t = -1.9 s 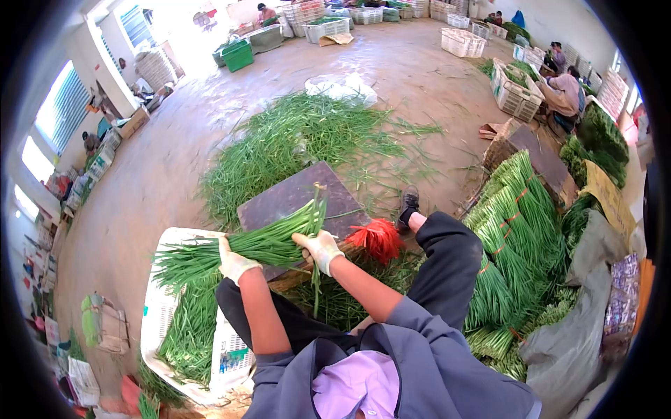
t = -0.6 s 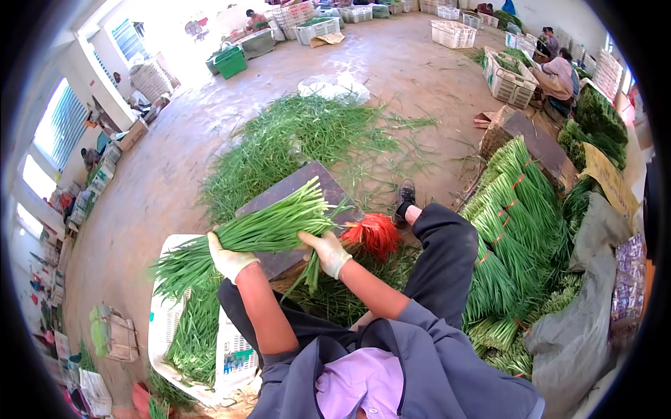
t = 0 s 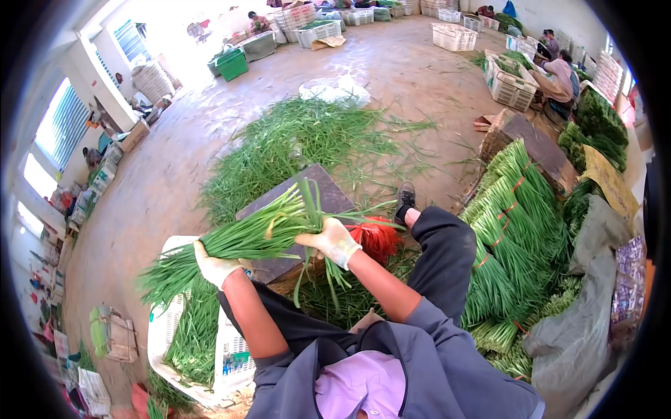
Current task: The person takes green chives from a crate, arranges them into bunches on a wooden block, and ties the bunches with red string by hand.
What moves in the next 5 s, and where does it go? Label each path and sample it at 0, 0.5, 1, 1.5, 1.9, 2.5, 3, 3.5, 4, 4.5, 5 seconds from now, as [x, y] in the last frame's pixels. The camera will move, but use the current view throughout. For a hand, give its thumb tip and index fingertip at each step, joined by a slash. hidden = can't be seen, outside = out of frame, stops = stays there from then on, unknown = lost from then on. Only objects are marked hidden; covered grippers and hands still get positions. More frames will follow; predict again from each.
large bunch of green chives: [233, 243] [231, 247] [230, 248] [233, 246] [214, 254] [228, 246] [229, 245] [226, 259] [230, 264] [238, 264] [238, 269]
handful of loose chive leaves: [323, 236] [362, 224] [353, 227] [319, 237] [360, 229] [309, 253] [294, 238] [360, 225] [327, 236] [305, 244] [315, 238]
left hand: [194, 242]/[204, 233] [190, 245]/[201, 238] [189, 250]/[197, 241] [202, 242]/[209, 235] [176, 256]/[182, 246] [189, 253]/[196, 240] [194, 248]/[204, 234] [182, 257]/[188, 256] [192, 260]/[191, 257] [205, 250]/[207, 244] [196, 254]/[200, 254]
right hand: [298, 237]/[301, 229] [345, 213]/[344, 215] [335, 222]/[334, 224] [294, 229]/[298, 228] [346, 219]/[348, 220] [292, 237]/[294, 238] [283, 242]/[291, 241] [345, 217]/[346, 217] [307, 240]/[308, 231] [303, 265]/[299, 256] [301, 243]/[300, 246]

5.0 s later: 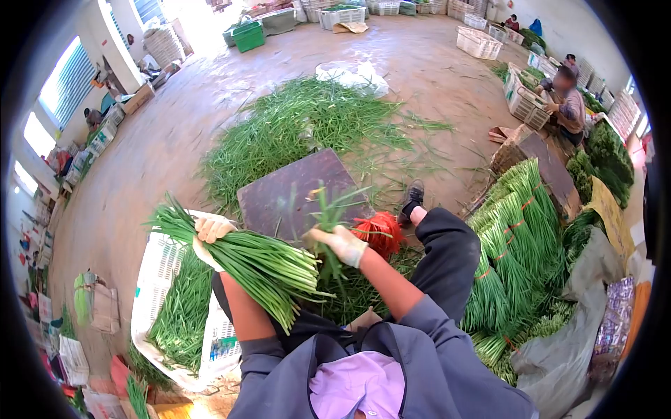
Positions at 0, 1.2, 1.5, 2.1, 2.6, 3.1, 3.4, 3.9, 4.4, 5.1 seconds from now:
large bunch of green chives: [241, 257] [225, 264] [225, 263] [220, 252] [216, 249] [218, 251] [219, 251] [215, 249] [212, 251] [224, 251]
handful of loose chive leaves: [327, 230] [353, 232] [403, 208] hidden hidden hidden hidden hidden hidden hidden
left hand: [196, 236]/[200, 236] [180, 248]/[184, 250] [181, 250]/[184, 248] [192, 245]/[190, 230] [192, 240]/[189, 227] [183, 244]/[178, 238] [185, 244]/[179, 238] [190, 243]/[182, 235] [191, 241]/[183, 234] [181, 249]/[177, 245]
right hand: [312, 235]/[308, 236] [340, 239]/[338, 244] [403, 195]/[394, 196] [264, 248]/[264, 240] [262, 255]/[272, 255] [325, 236]/[317, 241] [344, 281]/[346, 274] [245, 259]/[250, 244] [242, 257]/[241, 249] [303, 282]/[307, 276]

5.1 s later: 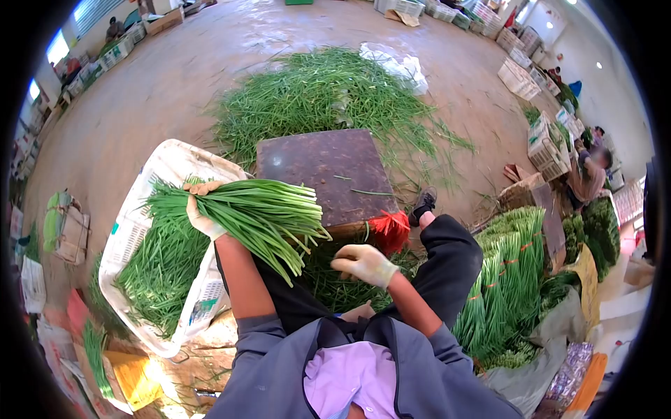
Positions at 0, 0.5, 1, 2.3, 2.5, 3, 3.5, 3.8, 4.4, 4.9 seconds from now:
large bunch of green chives: [241, 212] [239, 214] [241, 214] [245, 220] [241, 220] [268, 211] [273, 215] [271, 222] [296, 189] [300, 212]
few chive stalks: hidden hidden hidden [296, 261] [332, 259] hidden hidden hidden hidden hidden
left hand: [190, 198]/[184, 193] [190, 197]/[187, 189] [191, 198]/[189, 189] [195, 196]/[194, 176] [197, 193]/[195, 178] [233, 178]/[239, 179] [248, 183]/[282, 163] [238, 183]/[245, 161] [298, 164]/[299, 160] [285, 192]/[253, 183]
right hand: [328, 267]/[328, 259] [308, 280]/[307, 286] [300, 272]/[294, 252] [313, 282]/[320, 286] [367, 288]/[375, 300] [437, 109]/[446, 129] [341, 241]/[363, 253] [370, 259]/[373, 228] [298, 267]/[326, 216] [314, 249]/[310, 246]

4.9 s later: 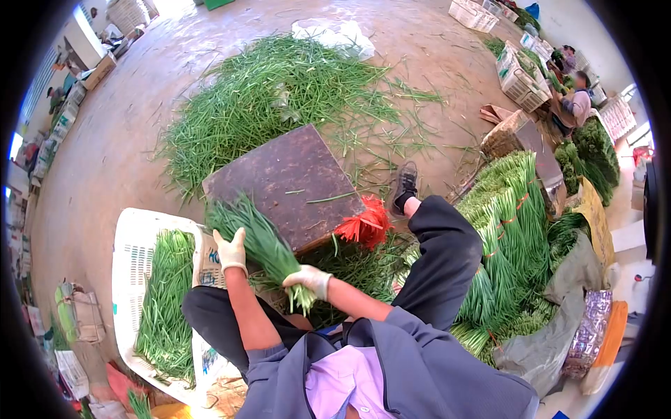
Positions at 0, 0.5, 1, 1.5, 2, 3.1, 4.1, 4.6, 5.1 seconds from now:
large bunch of green chives: [262, 246] [382, 169] [273, 229] [267, 226] [267, 222] [200, 245] [212, 250] stops
piece of red string: hidden hidden hidden hidden [385, 226] [300, 193] [301, 202] stops
left hand: [241, 229]/[210, 228] [258, 227]/[240, 225] [297, 253]/[295, 243] [280, 230]/[278, 229] [281, 227]/[281, 228] [205, 247]/[203, 228] [205, 245]/[205, 239] stops
right hand: [285, 283]/[282, 279] [368, 182]/[365, 186] [304, 285]/[311, 250] [391, 227]/[392, 224] [388, 229]/[389, 226] [301, 188]/[297, 188] [300, 310]/[300, 301] [313, 270]/[314, 268] [321, 280]/[320, 269]

